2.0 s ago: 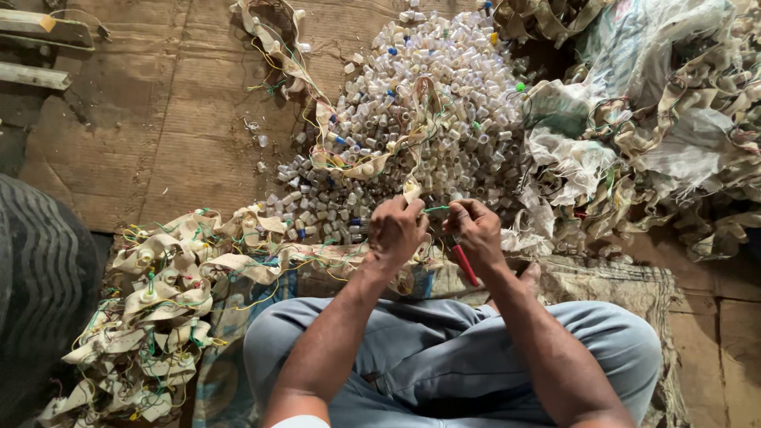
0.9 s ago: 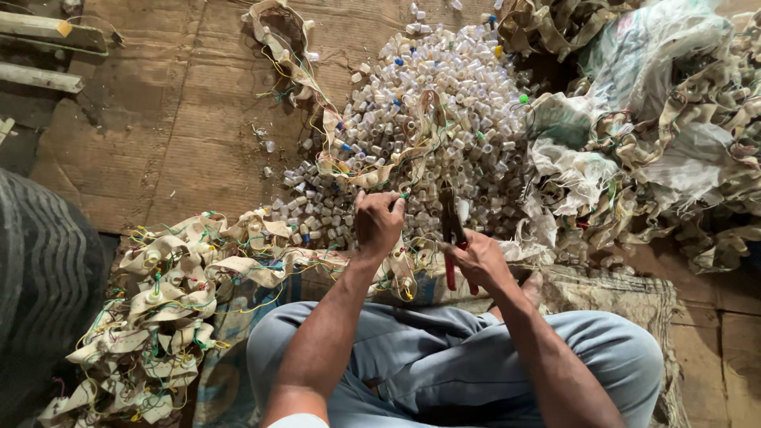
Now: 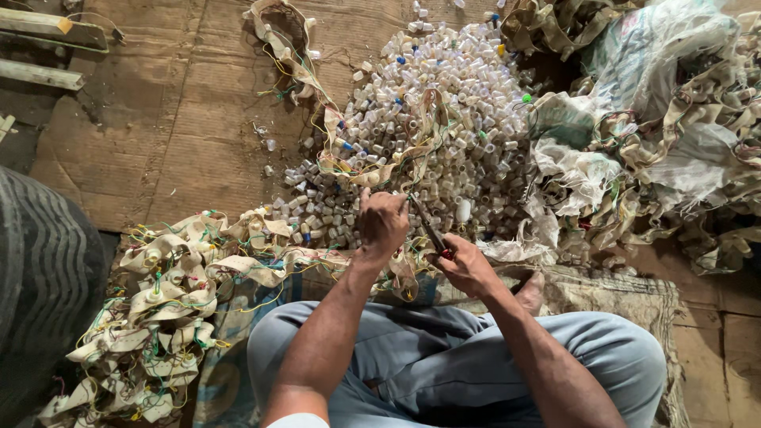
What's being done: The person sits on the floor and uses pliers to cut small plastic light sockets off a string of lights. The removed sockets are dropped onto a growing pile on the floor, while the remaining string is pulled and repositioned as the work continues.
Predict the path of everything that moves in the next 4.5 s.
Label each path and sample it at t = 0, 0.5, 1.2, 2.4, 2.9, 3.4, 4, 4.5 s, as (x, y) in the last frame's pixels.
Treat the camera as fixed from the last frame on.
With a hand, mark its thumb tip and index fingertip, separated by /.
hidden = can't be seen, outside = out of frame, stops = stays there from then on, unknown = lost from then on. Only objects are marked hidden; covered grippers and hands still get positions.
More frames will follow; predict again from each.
red-handled pliers: (434, 234) (431, 229) (453, 236) (456, 260) (456, 260) (451, 249) (433, 227) (429, 229)
string of lights on beige fabric strip: (388, 194) (389, 194) (394, 197) (421, 213) (427, 217) (397, 202) (387, 185) (389, 188)
left hand: (405, 204)/(406, 198) (404, 201)/(407, 195) (398, 198)/(403, 196) (427, 230)/(422, 214) (438, 233)/(437, 224) (415, 205)/(413, 201) (399, 194)/(397, 186) (400, 199)/(401, 190)
right hand: (429, 257)/(441, 256) (422, 251)/(426, 250) (446, 243)/(458, 239) (458, 216)/(457, 213) (451, 220)/(445, 215) (452, 256)/(474, 243) (436, 252)/(449, 252) (431, 254)/(445, 253)

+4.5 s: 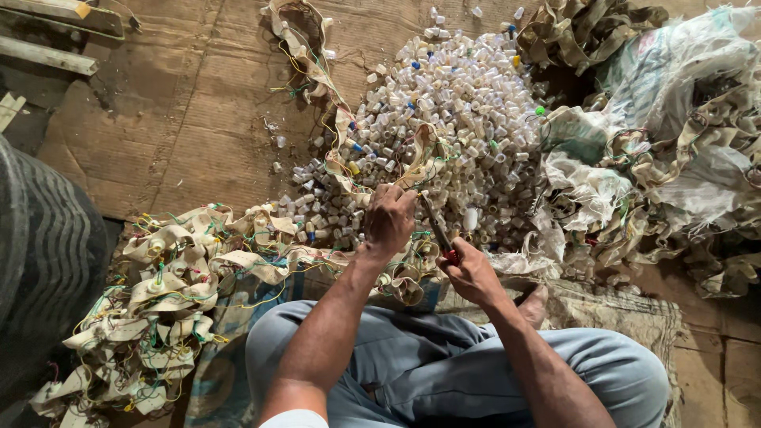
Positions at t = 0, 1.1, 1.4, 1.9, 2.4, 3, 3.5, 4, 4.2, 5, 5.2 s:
red-handled pliers: (440, 234) (460, 242) (465, 259) (469, 273) (469, 273) (469, 273) (466, 256) (462, 236) (451, 238) (443, 236) (442, 233)
string of lights on beige fabric strip: (402, 190) (397, 201) (429, 223) (451, 227) (440, 225) (436, 224) (416, 211) (397, 195) (394, 191) (403, 195) (404, 194)
left hand: (412, 202)/(413, 194) (398, 207)/(403, 208) (427, 234)/(431, 232) (443, 239)/(443, 235) (445, 236)/(444, 221) (447, 237)/(447, 225) (429, 220)/(432, 222) (413, 201)/(409, 198) (408, 195)/(405, 191) (419, 204)/(415, 196) (420, 202)/(418, 195)
right hand: (439, 259)/(453, 259) (450, 249)/(459, 250) (462, 235)/(475, 223) (470, 226)/(457, 227) (455, 233)/(453, 223) (469, 231)/(463, 223) (463, 247)/(477, 238) (459, 253)/(461, 249) (449, 258)/(452, 256) (437, 262)/(450, 249) (427, 252)/(438, 265)

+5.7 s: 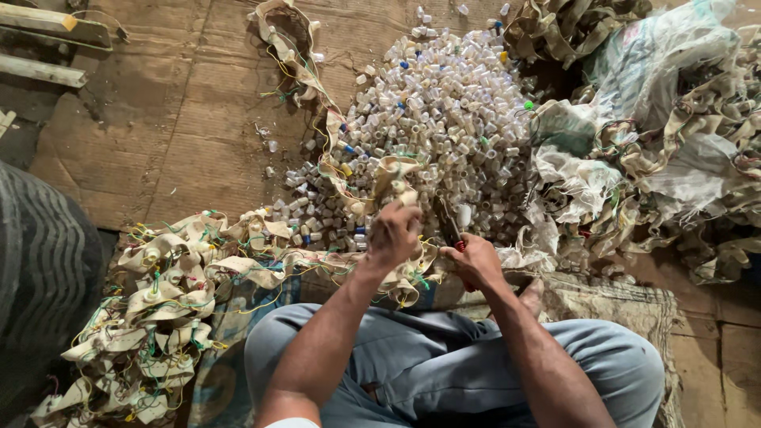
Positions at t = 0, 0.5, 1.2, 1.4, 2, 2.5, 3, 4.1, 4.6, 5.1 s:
red-handled pliers: (454, 239) (475, 283) (475, 283) (475, 283) (475, 283) (475, 283) (463, 249) (438, 243) stops
string of lights on beige fabric strip: (402, 202) (435, 227) (433, 222) (435, 221) (440, 228) (435, 227) (420, 223) (402, 214) stops
left hand: (419, 216)/(418, 212) (444, 273)/(440, 270) (441, 233)/(441, 222) (443, 234)/(442, 223) (440, 233)/(442, 225) (437, 228)/(439, 223) (427, 216)/(425, 211) (410, 205)/(406, 203) stops
right hand: (442, 249)/(453, 250) (443, 236)/(445, 228) (447, 226)/(445, 224) (452, 221)/(449, 226) (455, 222)/(450, 232) (454, 217)/(446, 218) (461, 267)/(478, 258) (438, 273)/(442, 266) (438, 275)/(442, 265) (436, 269)/(441, 257)

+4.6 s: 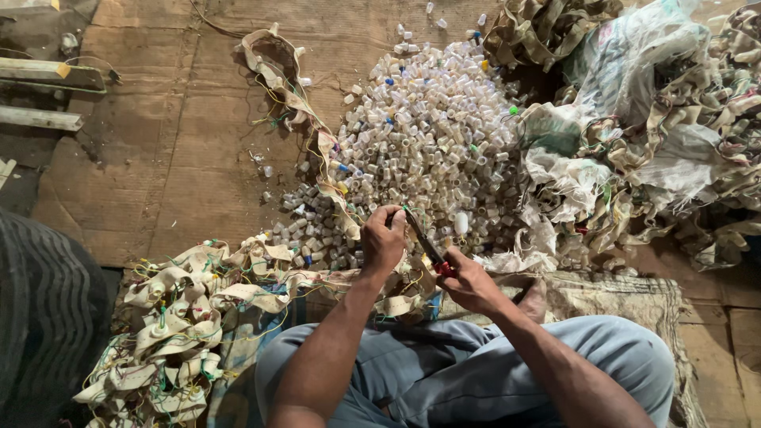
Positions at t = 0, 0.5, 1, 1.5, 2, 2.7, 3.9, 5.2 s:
red-handled pliers: (430, 250) (433, 249) (448, 244) (453, 247) (480, 260) (480, 260) (480, 260) (452, 258)
string of lights on beige fabric strip: (394, 221) (394, 223) (396, 217) (394, 217) (413, 224) (403, 200) (397, 217) (379, 219)
left hand: (401, 211)/(398, 212) (403, 213)/(401, 212) (393, 209)/(394, 207) (386, 207)/(389, 205) (419, 236)/(423, 224) (328, 160)/(330, 171) (402, 226)/(396, 211) (400, 224)/(378, 212)
right hand: (436, 279)/(440, 268) (433, 274)/(438, 261) (440, 254)/(446, 267) (452, 254)/(457, 252) (425, 246)/(416, 234) (441, 246)/(427, 223) (427, 244)/(432, 223) (450, 265)/(467, 244)

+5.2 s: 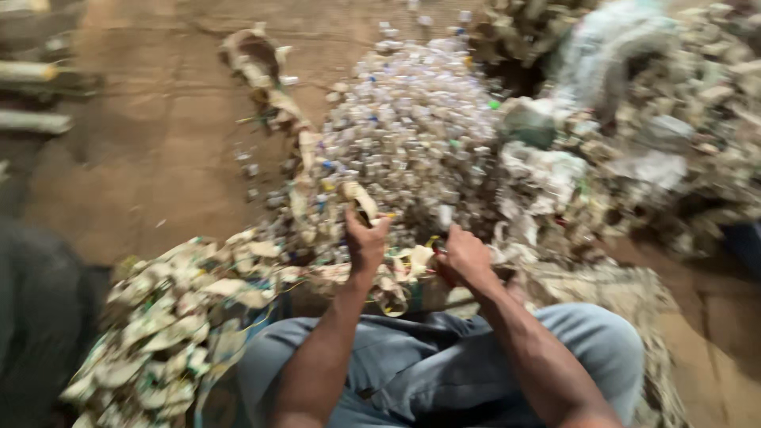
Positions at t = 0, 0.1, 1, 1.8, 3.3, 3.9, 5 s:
red-handled pliers: (438, 247) (438, 241) (423, 243) (412, 238) (461, 259) (461, 259) (468, 207)
string of lights on beige fabric strip: (366, 210) (365, 208) (363, 200) (365, 197) (406, 211) (399, 217) (376, 210)
left hand: (387, 215)/(365, 203) (385, 214)/(365, 204) (382, 207)/(364, 195) (384, 208)/(367, 196) (411, 248)/(407, 224) (410, 222)/(392, 211) (391, 211)/(370, 199)
right hand: (439, 255)/(456, 235) (435, 256)/(454, 239) (429, 269)/(433, 267) (413, 261)/(422, 253) (427, 215)/(421, 208) (433, 223)/(419, 213) (466, 229)/(461, 232)

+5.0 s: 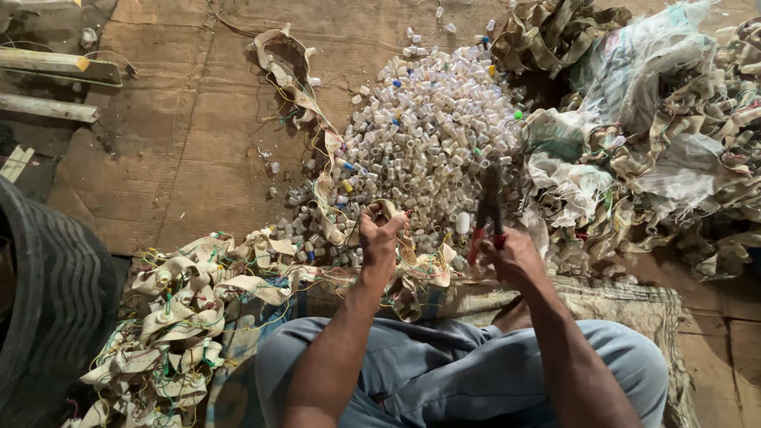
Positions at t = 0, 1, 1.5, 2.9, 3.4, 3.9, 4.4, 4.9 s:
red-handled pliers: (489, 219) (430, 248) (430, 247) hidden hidden (481, 271) stops
string of lights on beige fabric strip: (388, 215) (385, 210) (386, 212) (418, 222) (411, 224) (408, 219) (406, 222) (394, 219)
left hand: (404, 217)/(382, 204) (400, 214)/(378, 204) (401, 214)/(379, 203) (427, 249)/(422, 239) (405, 221)/(395, 213) (418, 223)/(403, 208) (421, 232)/(402, 207) (416, 227)/(382, 198)
right hand: (479, 238)/(473, 241) (431, 271)/(444, 276) (429, 270)/(441, 260) (437, 230)/(433, 228) (433, 239)/(426, 239) (428, 239)/(424, 230) (449, 233)/(441, 223) (448, 239)/(449, 225)

